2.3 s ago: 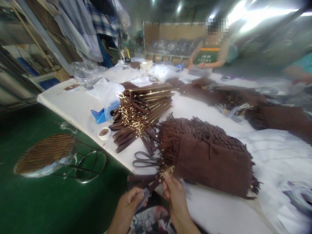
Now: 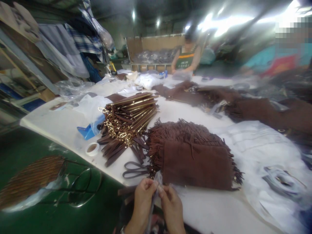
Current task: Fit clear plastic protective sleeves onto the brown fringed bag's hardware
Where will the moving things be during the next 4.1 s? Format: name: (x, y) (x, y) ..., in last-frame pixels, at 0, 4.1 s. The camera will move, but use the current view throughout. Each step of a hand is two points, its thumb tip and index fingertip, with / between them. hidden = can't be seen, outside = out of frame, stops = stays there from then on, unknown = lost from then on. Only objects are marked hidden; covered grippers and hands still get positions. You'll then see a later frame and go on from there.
brown strap with gold clasps: (154, 194) (152, 204)
clear plastic sleeve: (156, 183) (155, 193)
left hand: (157, 182)/(155, 185) (159, 190)/(155, 188)

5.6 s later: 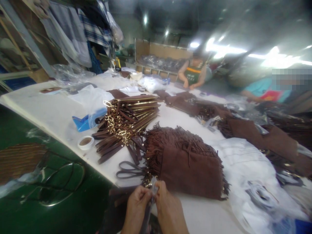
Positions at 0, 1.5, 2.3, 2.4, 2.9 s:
brown strap with gold clasps: (150, 203) (151, 203) (150, 206) (152, 207) (153, 209)
clear plastic sleeve: (153, 191) (154, 191) (151, 201) (152, 203) (154, 204)
left hand: (152, 191)/(151, 196) (152, 193)/(151, 197) (152, 193)/(150, 199) (155, 196)/(152, 200) (156, 200)/(156, 203)
right hand: (161, 196)/(155, 190) (157, 194)/(153, 203) (158, 192)/(153, 196) (158, 193)/(154, 198) (157, 196)/(151, 198)

